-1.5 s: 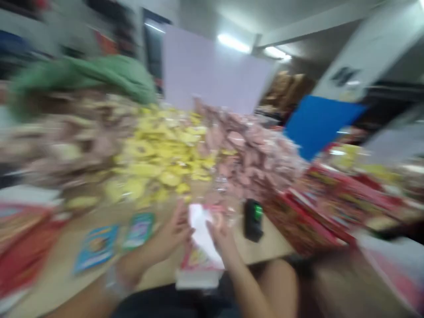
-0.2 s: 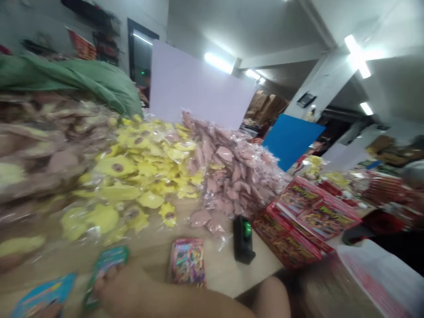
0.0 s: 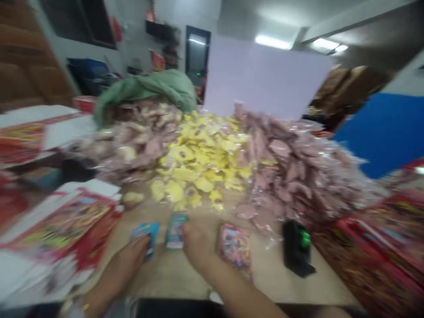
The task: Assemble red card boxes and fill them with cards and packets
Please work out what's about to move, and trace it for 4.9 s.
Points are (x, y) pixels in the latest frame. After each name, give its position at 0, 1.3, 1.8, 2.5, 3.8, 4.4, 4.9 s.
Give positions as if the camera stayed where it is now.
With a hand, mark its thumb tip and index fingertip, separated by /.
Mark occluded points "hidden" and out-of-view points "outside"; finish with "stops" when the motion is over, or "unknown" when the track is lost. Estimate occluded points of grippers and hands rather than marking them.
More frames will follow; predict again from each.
red card box: (236, 251) (239, 257) (217, 231) (216, 237) outside outside (267, 248)
yellow toy packet: hidden (225, 191) (258, 241) (253, 246) hidden hidden hidden
right hand: (182, 236)/(179, 236) (235, 195)/(228, 188) (272, 238)/(270, 233) (267, 240)/(262, 237) (272, 310)/(253, 299) outside/(232, 309) (302, 252)/(304, 257)

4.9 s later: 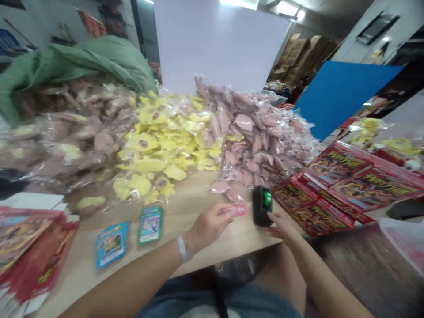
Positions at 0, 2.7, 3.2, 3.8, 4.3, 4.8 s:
red card box: (232, 214) (364, 173) (380, 188) (395, 187) hidden hidden
red card box: hidden hidden hidden (254, 258) (232, 271) (233, 295)
right hand: (268, 210)/(270, 213) (339, 153)/(355, 154) (377, 182)/(397, 167) (287, 231)/(253, 220) (242, 241)/(229, 233) (235, 254)/(225, 248)

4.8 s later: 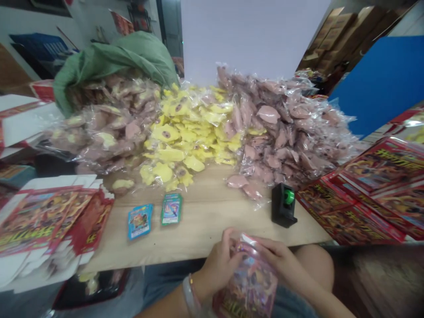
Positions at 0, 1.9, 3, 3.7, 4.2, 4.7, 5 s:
red card box: (247, 284) (244, 219) (214, 217) (214, 217) (221, 223) (212, 226) (204, 187)
blue trading card: (140, 221) (140, 221) (124, 217) (205, 170) (215, 165) (204, 159) (258, 183)
green trading card: (172, 208) (172, 208) (168, 206) (209, 177) (221, 181) (237, 187) (251, 191)
left hand: (242, 253)/(238, 232) (237, 216)/(245, 197) (138, 227)/(141, 224) (184, 192)/(191, 188) (220, 209)/(231, 204) (203, 249)/(214, 203) (213, 203)/(212, 168)
right hand: (254, 245)/(242, 238) (276, 226)/(275, 231) (175, 209)/(172, 215) (206, 176)/(202, 173) (216, 163)/(214, 162) (207, 156)/(206, 156) (257, 186)/(255, 187)

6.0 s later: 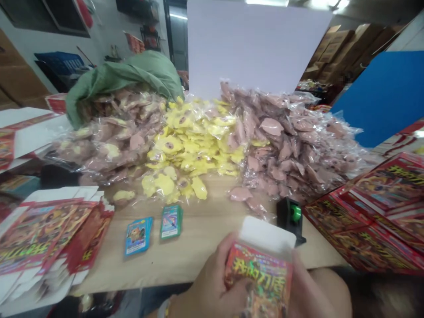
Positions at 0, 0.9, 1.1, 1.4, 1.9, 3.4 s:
red card box: (260, 274) outside outside outside (236, 271) (229, 232)
left hand: (247, 279)/(238, 236) (247, 312)/(227, 254) outside/(221, 243) outside/(224, 247) (236, 252)/(244, 242) (209, 230)/(201, 211)

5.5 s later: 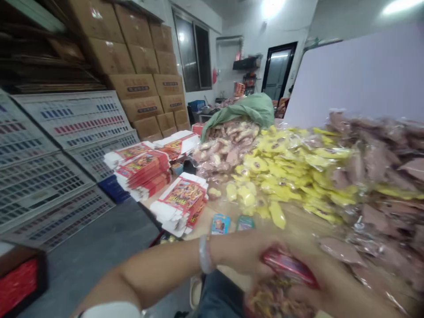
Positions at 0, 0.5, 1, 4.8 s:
red card box: (284, 284) (365, 273) hidden hidden
right hand: (309, 294)/(301, 256) (394, 309)/(394, 293) unknown

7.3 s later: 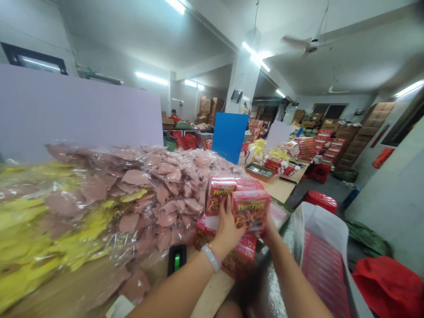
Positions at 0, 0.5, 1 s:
bunch of red card boxes: (250, 208) (249, 204) (250, 195)
left hand: (244, 224)/(233, 196) (245, 210)/(234, 185) (238, 221)/(237, 206)

